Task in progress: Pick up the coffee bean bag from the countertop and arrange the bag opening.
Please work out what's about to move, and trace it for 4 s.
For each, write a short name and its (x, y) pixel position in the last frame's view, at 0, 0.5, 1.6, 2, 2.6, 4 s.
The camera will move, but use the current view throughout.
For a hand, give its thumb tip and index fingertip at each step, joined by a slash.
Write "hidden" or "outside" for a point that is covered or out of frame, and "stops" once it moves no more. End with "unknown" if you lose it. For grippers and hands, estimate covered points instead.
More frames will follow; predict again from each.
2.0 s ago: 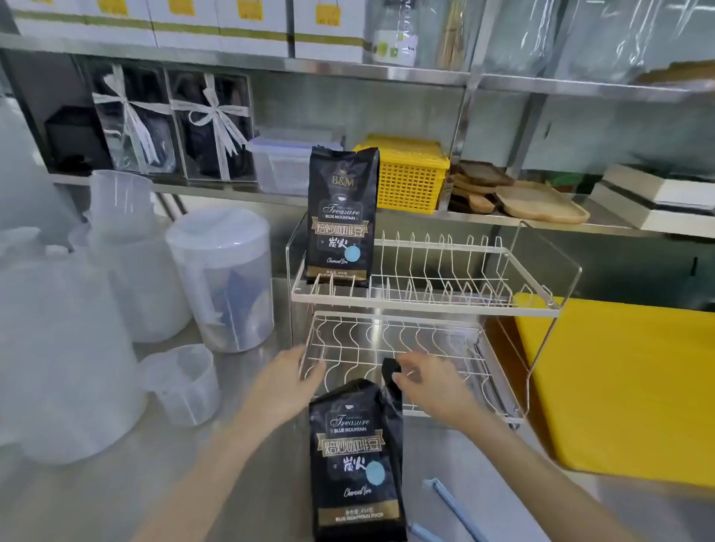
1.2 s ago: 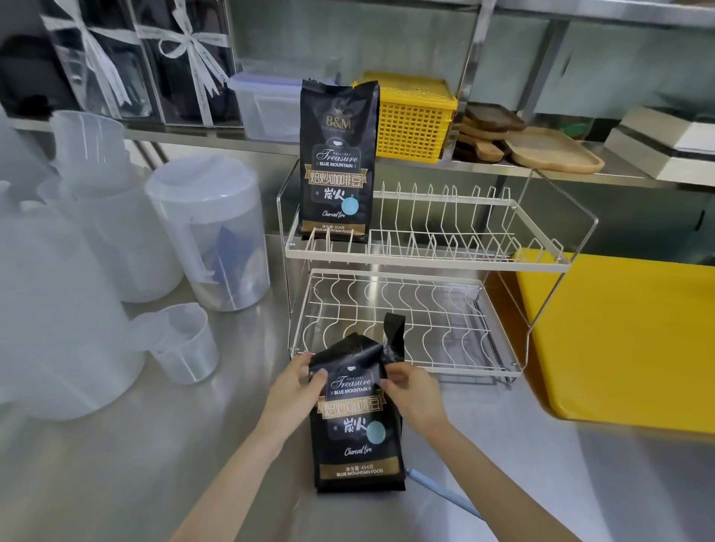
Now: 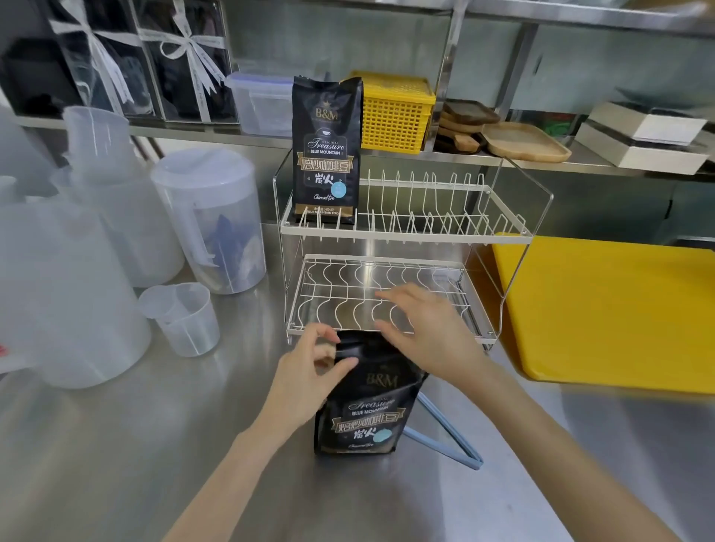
black coffee bean bag: (366, 397) (362, 403) (362, 388) (360, 393) (362, 387) (366, 415)
left hand: (355, 355)/(337, 344) (368, 373)/(363, 348) (349, 356)/(350, 360) (347, 368)/(345, 379) (332, 371)/(339, 374) (342, 380)/(350, 370)
right hand: (376, 320)/(374, 297) (361, 336)/(349, 332) (395, 349)/(396, 313) (383, 383)/(382, 365) (395, 364)/(389, 375) (401, 387)/(396, 376)

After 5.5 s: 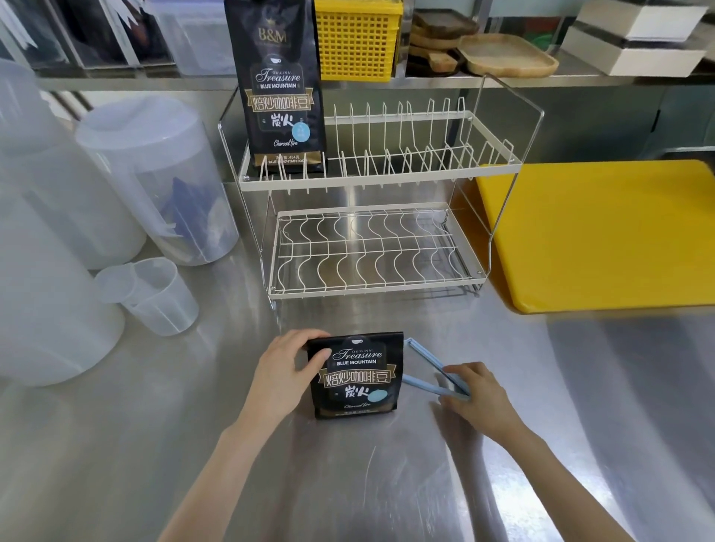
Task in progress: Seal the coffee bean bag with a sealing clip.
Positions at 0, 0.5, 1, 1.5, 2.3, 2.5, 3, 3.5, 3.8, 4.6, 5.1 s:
light blue sealing clip: (436, 374) (439, 375) (436, 344) (404, 337) (352, 339) (345, 334) (337, 335) (338, 338) (340, 338) (332, 346) (336, 346)
left hand: (325, 347)/(330, 333) (325, 347)/(328, 334) (325, 348)/(328, 333) (329, 364)/(321, 344) (325, 370)/(322, 348) (325, 369)/(325, 350) (325, 367)/(328, 350) (319, 354)/(317, 335) (311, 348)/(310, 327) (309, 355)/(306, 354) (311, 354)/(295, 358)
right hand: (443, 399)/(442, 372) (455, 396)/(450, 387) (454, 364)/(452, 359) (432, 352)/(426, 346) (385, 343)/(380, 323) (381, 341)/(377, 317) (372, 342)/(371, 321) (372, 344)/(371, 332) (374, 345)/(372, 332) (316, 349)/(313, 333) (319, 346)/(310, 335)

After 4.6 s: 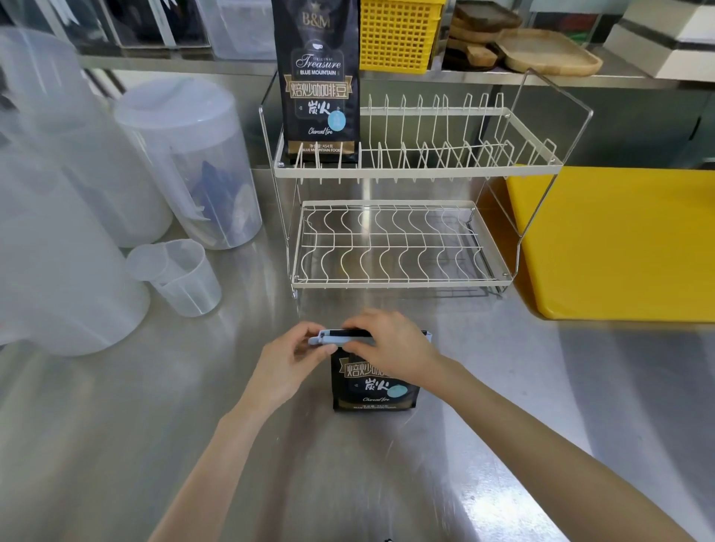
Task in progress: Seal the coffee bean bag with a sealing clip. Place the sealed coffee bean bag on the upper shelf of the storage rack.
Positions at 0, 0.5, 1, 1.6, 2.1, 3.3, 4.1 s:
black coffee bean bag: (374, 372) (374, 374) (376, 371) (376, 366) (401, 359) (389, 332) (415, 148)
light blue sealing clip: (368, 338) (371, 338) (370, 338) (373, 335) (399, 325) (385, 293) (412, 80)
left hand: (335, 346)/(333, 344) (339, 345)/(322, 348) (336, 340)/(333, 336) (331, 349)/(328, 331) (352, 358)/(355, 354) (352, 329)/(352, 332) (365, 136)/(361, 140)
right hand: (343, 340)/(339, 324) (346, 337)/(336, 326) (377, 337)/(372, 307) (415, 352)/(420, 350) (440, 341)/(441, 342) (431, 323)/(422, 316) (476, 126)/(466, 120)

